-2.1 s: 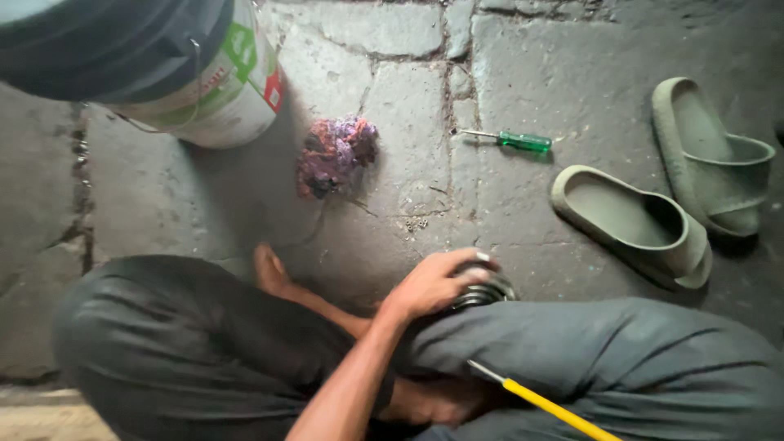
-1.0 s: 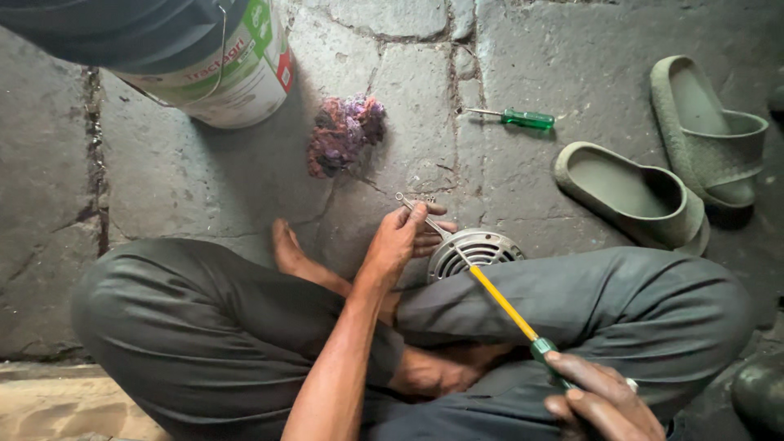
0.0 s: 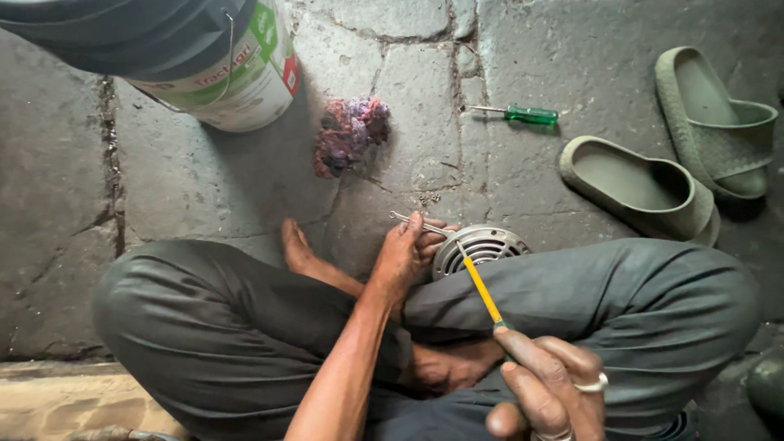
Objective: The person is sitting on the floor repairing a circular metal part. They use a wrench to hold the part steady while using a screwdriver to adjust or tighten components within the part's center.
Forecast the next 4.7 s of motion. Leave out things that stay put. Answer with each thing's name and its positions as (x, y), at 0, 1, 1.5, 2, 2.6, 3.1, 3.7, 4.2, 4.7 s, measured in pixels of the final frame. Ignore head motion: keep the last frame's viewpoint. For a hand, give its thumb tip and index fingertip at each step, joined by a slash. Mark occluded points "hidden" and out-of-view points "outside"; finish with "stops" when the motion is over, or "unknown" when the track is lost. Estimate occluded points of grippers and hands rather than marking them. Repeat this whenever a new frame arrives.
long screwdriver with yellow shaft and green handle: (492, 311) (473, 311) (463, 313) (477, 308) (467, 310) (459, 312) (460, 306) (461, 302) (467, 301)
small silver wrench: (423, 225) (421, 222) (417, 219) (426, 213) (424, 212) (422, 211) (432, 206) stops
left hand: (416, 214)/(441, 224) (420, 213)/(440, 226) (414, 211)/(432, 224) (426, 204)/(440, 220) (427, 204)/(440, 219) (423, 205)/(437, 220) (438, 204)/(445, 221) stops
right hand: (482, 405)/(512, 368) (457, 418)/(478, 403) outside/(482, 413) (495, 427)/(482, 403) (471, 413)/(445, 394) (446, 414)/(425, 404) (457, 395)/(443, 383) (465, 402)/(441, 379) (458, 406)/(447, 376)

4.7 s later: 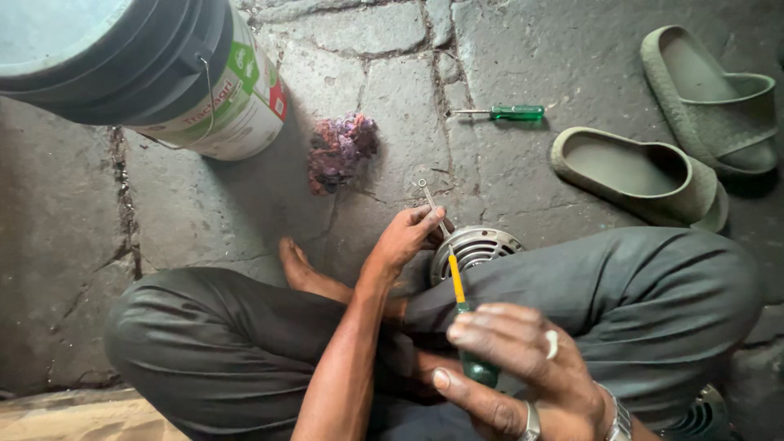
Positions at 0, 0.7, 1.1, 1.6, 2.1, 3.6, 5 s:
small silver wrench: (435, 211) (431, 209) (422, 197) (416, 198) (430, 222) (429, 216) (431, 210)
left hand: (441, 210)/(449, 230) (446, 222)/(445, 208) (431, 213)/(434, 185) (429, 204)/(423, 206) (423, 202)/(433, 217) (441, 227)/(437, 216) (443, 223)/(438, 215)
right hand: (461, 410)/(445, 381) (444, 404)/(429, 389) (455, 414)/(437, 392) (451, 402)/(438, 391) (448, 402)/(436, 392) (446, 394)/(439, 391) (453, 381)/(435, 373)

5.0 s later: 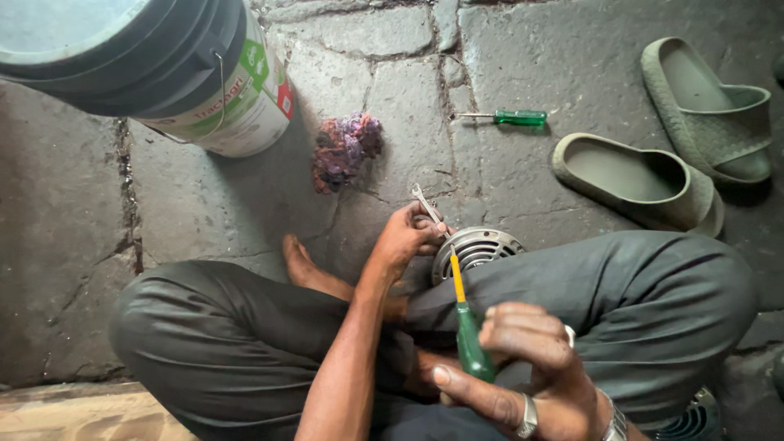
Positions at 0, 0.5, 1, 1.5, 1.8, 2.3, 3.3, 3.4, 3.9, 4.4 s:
right hand: (453, 379)/(437, 369) (457, 382)/(442, 361) (476, 366)/(447, 354) (470, 367)/(467, 348) (450, 370)/(459, 351) (457, 364)/(456, 346) (452, 369)/(468, 353) (447, 379)/(470, 358) (474, 379)/(451, 369) (473, 362)/(465, 341)

